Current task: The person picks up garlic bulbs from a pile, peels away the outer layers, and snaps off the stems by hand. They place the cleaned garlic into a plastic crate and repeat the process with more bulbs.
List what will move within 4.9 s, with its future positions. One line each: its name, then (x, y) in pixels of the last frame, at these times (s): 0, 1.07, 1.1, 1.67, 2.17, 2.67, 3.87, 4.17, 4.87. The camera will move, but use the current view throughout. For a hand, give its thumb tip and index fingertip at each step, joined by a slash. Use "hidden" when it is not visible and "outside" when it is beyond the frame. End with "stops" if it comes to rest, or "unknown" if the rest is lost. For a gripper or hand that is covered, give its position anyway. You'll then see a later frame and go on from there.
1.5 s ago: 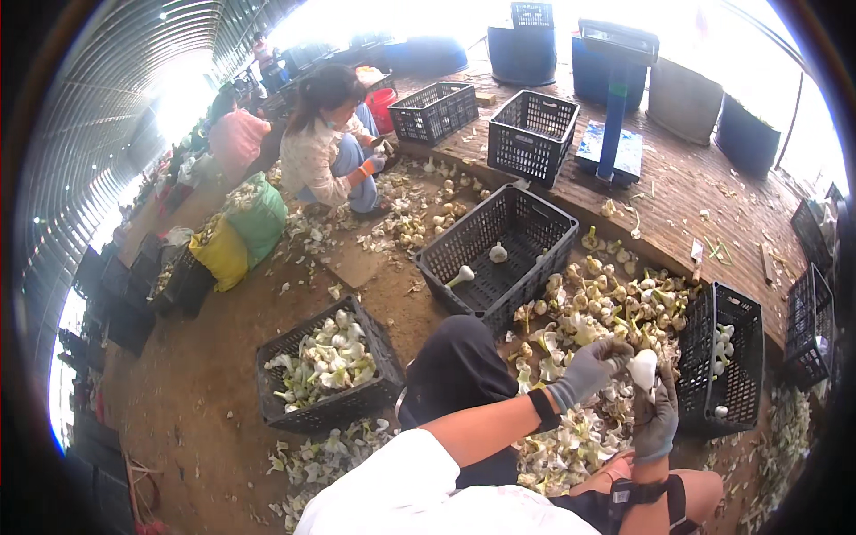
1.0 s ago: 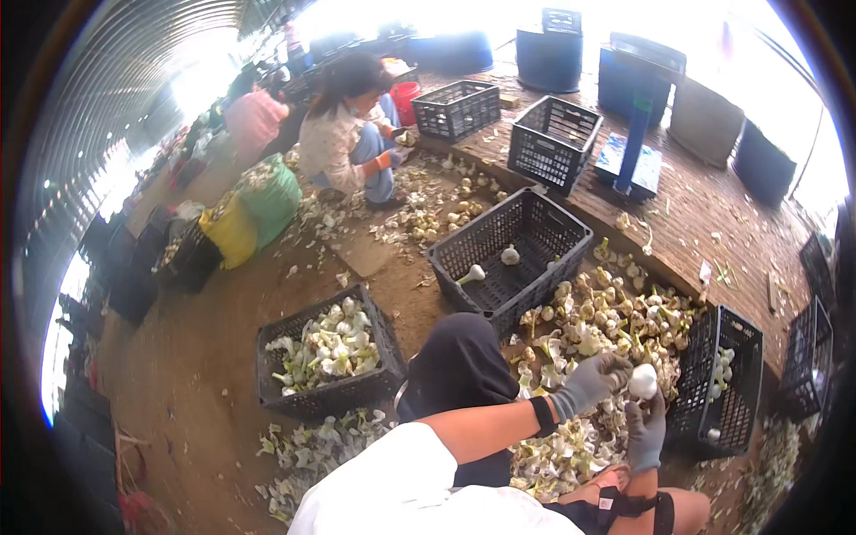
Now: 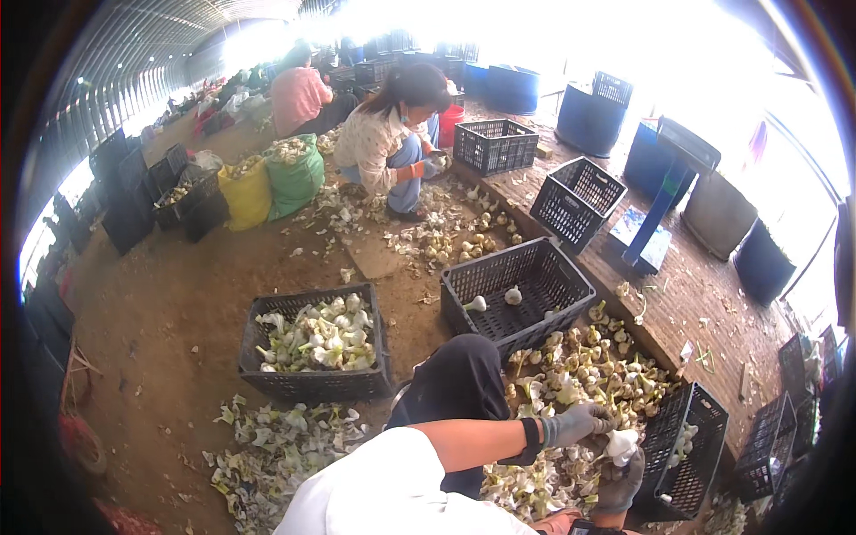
white garlic bulb with stem: (622, 445) (619, 434) (619, 433) (611, 445) (602, 416) (710, 467) hidden hidden hidden
left hand: (608, 418)/(607, 420) (597, 422)/(602, 417) (597, 422)/(602, 417) (597, 430)/(606, 420) (585, 405)/(593, 405) (552, 485)/(586, 470) (572, 446)/(593, 414) (593, 442)/(600, 433) (609, 420)/(610, 417)
right hand: (633, 451)/(624, 445) (614, 444)/(627, 427) (615, 443)/(627, 427) (627, 454)/(612, 463) (562, 459)/(581, 443) (712, 458)/(702, 455) (594, 426)/(598, 411) (619, 438)/(610, 430) (593, 445)/(604, 440)

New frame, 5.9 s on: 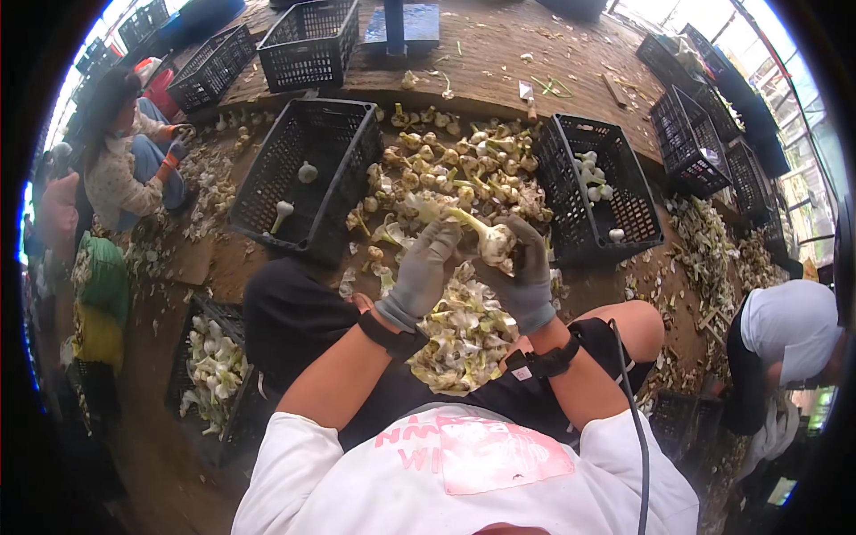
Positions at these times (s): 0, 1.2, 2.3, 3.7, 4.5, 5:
garlic bulb with stem: (494, 242) (500, 242) (351, 226) hidden hidden hidden
garlic bulb with stem: hidden hidden hidden (470, 186) (493, 261) (487, 259)
left hand: (448, 228)/(458, 213) (465, 257)/(473, 243) (463, 325)/(464, 308) (454, 339)/(464, 309) (459, 266)/(468, 245) (461, 231)/(474, 222)
right hand: (473, 262)/(500, 218) (491, 260)/(490, 227) (358, 216)/(344, 198) (458, 201)/(462, 190) (499, 250)/(484, 241) (483, 272)/(482, 269)

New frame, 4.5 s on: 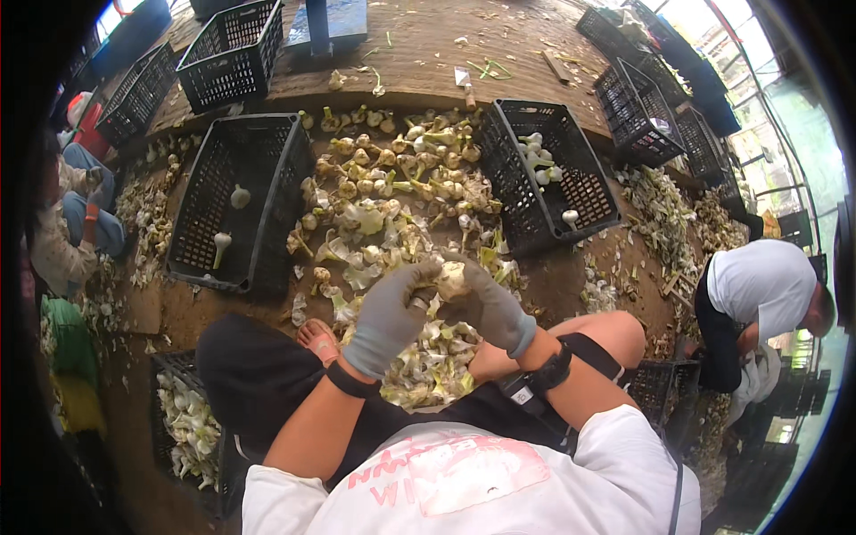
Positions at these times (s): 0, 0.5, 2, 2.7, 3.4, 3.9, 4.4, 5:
garlic bulb with stem: (452, 280) (445, 283) (448, 276) (455, 311) (446, 264) (445, 264) (416, 250) (446, 285)
left hand: (416, 290)/(422, 266) (413, 258)/(426, 241) (421, 268)/(422, 247) (389, 291)/(392, 270) (418, 276)/(422, 260) (408, 267)/(407, 255) (385, 261)/(398, 248) (411, 280)/(418, 271)
right hand: (458, 269)/(439, 258) (443, 295)/(442, 297) (447, 296)/(464, 264) (479, 281)/(436, 257) (454, 272)/(453, 277) (456, 265)/(450, 276) (497, 285)/(476, 261) (462, 278)/(460, 283)

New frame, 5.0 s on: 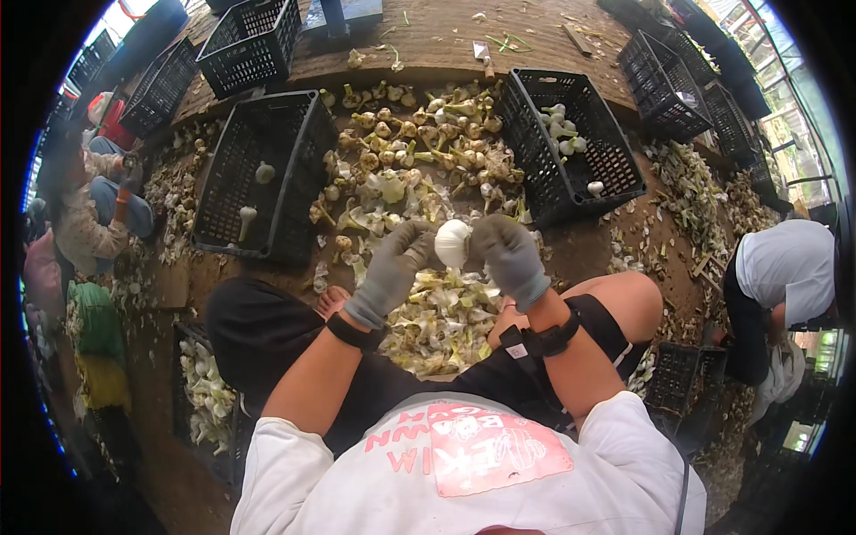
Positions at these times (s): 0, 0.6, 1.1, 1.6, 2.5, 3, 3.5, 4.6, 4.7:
garlic bulb with stem: (453, 242) (454, 244) (492, 230) hidden hidden hidden hidden hidden hidden
garlic bulb with stem: hidden hidden hidden hidden hidden (417, 227) (465, 241) (474, 245) (474, 244)
left hand: (420, 238)/(428, 230) (425, 240)/(439, 229) (449, 260)/(451, 247) (475, 330)/(481, 302) (453, 353)/(456, 329) (439, 311)/(441, 262) (436, 238)/(437, 223) (447, 232)/(450, 208) (444, 232)/(447, 209)
right hand: (467, 232)/(467, 239) (481, 219)/(472, 212) (488, 215)/(482, 198) (481, 219)/(477, 207) (392, 216)/(397, 207) (402, 241)/(401, 219) (451, 263)/(465, 223) (469, 253)/(467, 247) (468, 253)/(467, 246)

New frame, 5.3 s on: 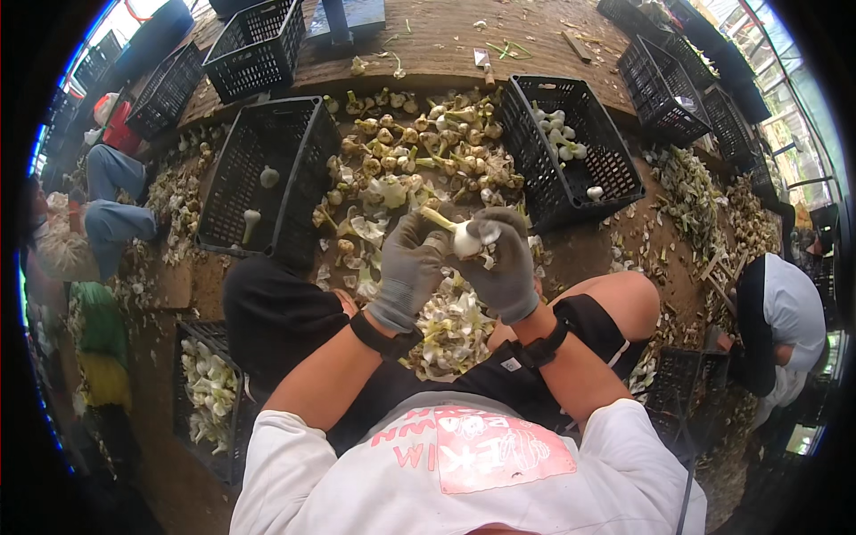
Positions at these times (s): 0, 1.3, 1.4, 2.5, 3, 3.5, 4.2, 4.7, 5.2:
garlic bulb with stem: (468, 238) (463, 224) (464, 227) (457, 237) (455, 252) (457, 255) (459, 241) (444, 224) (458, 227)
left hand: (436, 228)/(438, 207) (433, 243)/(440, 223) (429, 237)/(438, 221) (426, 239)/(430, 223) (426, 251)/(432, 239) (432, 238)/(433, 226) (421, 246)/(432, 225) (414, 227)/(420, 216) (425, 234)/(428, 222)
right hand: (456, 248)/(469, 222) (496, 203)/(478, 203) (491, 204)/(474, 211) (470, 243)/(472, 231) (466, 254)/(473, 229) (469, 267)/(470, 248) (486, 211)/(458, 212) (523, 262)/(525, 257) (451, 241)/(471, 232)

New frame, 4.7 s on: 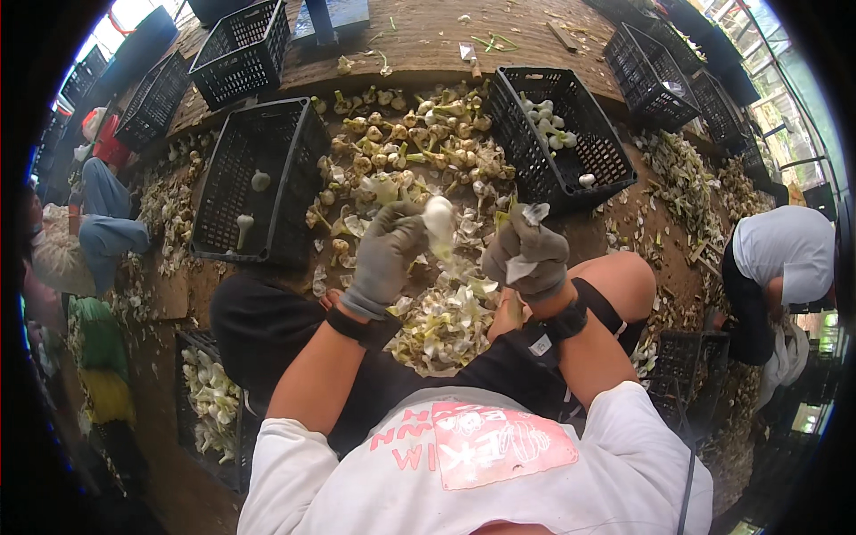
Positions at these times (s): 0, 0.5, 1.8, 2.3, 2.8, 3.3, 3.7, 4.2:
garlic bulb with stem: (439, 217) (452, 219) (453, 239) (453, 233) (451, 231) (452, 236) (494, 227) hidden
left hand: (408, 221)/(414, 209) (420, 227)/(422, 215) (430, 241)/(439, 218) (423, 236)/(429, 214) (421, 234)/(425, 213) (422, 240)/(432, 216) (449, 252)/(451, 234) (446, 344)/(466, 325)
right hand: (520, 250)/(522, 244) (446, 232)/(466, 223) (489, 199)/(472, 194) (483, 211)/(477, 207) (486, 209)/(479, 199) (464, 232)/(460, 218) (483, 222)/(485, 200) (475, 174)/(478, 174)

